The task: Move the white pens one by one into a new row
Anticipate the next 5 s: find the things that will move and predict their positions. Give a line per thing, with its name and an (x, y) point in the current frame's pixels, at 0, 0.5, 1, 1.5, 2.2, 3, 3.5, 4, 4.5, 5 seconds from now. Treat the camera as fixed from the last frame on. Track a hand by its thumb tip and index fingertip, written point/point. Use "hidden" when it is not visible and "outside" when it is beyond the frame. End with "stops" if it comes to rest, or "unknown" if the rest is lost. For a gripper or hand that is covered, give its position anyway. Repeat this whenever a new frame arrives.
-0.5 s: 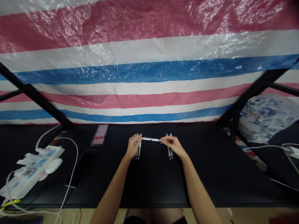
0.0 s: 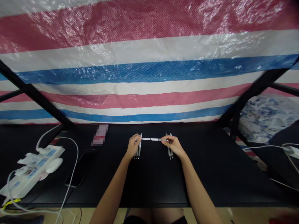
left hand: (141, 136)/(142, 141) (142, 137)/(144, 137) (140, 136)/(143, 140) (141, 137)/(144, 138) (141, 137)/(143, 138) (140, 135)/(143, 141) (139, 135)/(142, 139) (137, 135)/(140, 138) (134, 134)/(137, 138) (135, 134)/(137, 138)

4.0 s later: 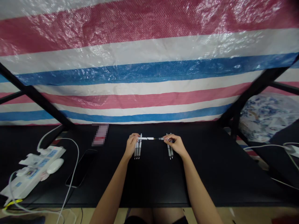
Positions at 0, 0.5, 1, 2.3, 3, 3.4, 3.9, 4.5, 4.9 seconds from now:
left hand: (137, 135)/(140, 138) (134, 134)/(137, 138) (135, 134)/(137, 138) (140, 137)/(141, 144) stops

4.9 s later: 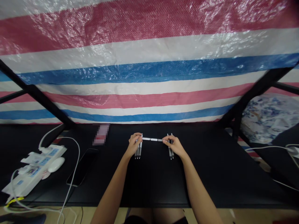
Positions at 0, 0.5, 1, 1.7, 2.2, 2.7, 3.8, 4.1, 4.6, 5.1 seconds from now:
white pen with grey grip: (153, 139) (153, 139) (152, 139) (153, 139) (149, 139) (145, 144) (144, 147) stops
left hand: (141, 137)/(142, 142) (141, 137)/(142, 142) (140, 136)/(142, 141) (141, 136)/(142, 142) (141, 134)/(140, 130) (139, 133)/(138, 127) (141, 134)/(141, 129) (140, 133)/(139, 126) (140, 133)/(141, 128) (139, 133)/(140, 129)
right hand: (163, 140)/(162, 141) (164, 137)/(163, 143) (163, 140)/(163, 141) (163, 138)/(164, 144) (156, 142)/(158, 147) (174, 131)/(172, 139) (176, 130)/(173, 134) stops

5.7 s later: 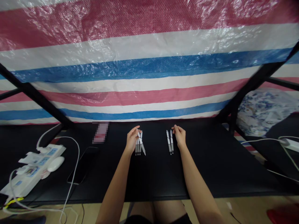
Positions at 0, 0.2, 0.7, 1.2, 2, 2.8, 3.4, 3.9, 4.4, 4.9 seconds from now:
white pen with grey grip: (169, 142) (169, 142) (169, 142) (169, 142) (168, 142) (169, 137) (168, 128) (169, 127) (164, 129) (155, 135)
left hand: (139, 129)/(140, 126) (138, 129)/(139, 127) (141, 130)/(139, 127) (145, 134)/(145, 130) (145, 134)/(145, 130) (141, 133)/(142, 130) (145, 140)/(145, 133) (143, 141)/(146, 133) (144, 139)/(146, 133) (147, 135)/(148, 133)
right hand: (175, 125)/(171, 129) (175, 125)/(171, 129) (175, 125)/(171, 130) (174, 125)/(171, 130) (165, 134)/(170, 137) (170, 128)/(171, 134) (168, 130)/(167, 128) (169, 129)/(167, 127) (168, 132)/(165, 130) (160, 136)/(159, 136)

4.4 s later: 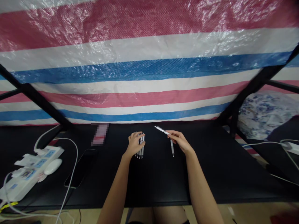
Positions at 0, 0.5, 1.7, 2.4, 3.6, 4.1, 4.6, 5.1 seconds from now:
white pen with grey grip: (164, 131) (155, 137) (155, 136) stops
left hand: (144, 141)/(146, 135) (147, 137)/(148, 135) (142, 132)/(143, 137) (142, 132)/(143, 136) (141, 131)/(140, 141) (136, 130)/(135, 139) (136, 130)/(135, 139) (139, 131)/(139, 139)
right hand: (168, 135)/(165, 132) (160, 138)/(159, 138) (166, 133)/(163, 130) (162, 137)/(164, 136) (162, 136)/(163, 135) (166, 135)/(167, 134) (167, 134)/(167, 133) (163, 136)/(164, 135)

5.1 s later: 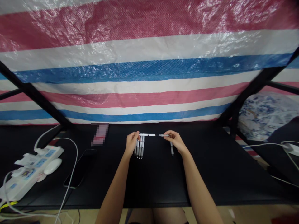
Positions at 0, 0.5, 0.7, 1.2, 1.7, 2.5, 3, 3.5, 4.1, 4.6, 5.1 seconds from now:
right hand: (163, 136)/(164, 135) (162, 138)/(163, 136) (162, 138)/(163, 136) (162, 138)/(163, 136) (162, 138)/(163, 136) (164, 133)/(159, 134) (163, 137)/(163, 135) (164, 132)/(163, 142) (163, 137)/(163, 135) (165, 132)/(164, 141) (163, 136)/(163, 136)

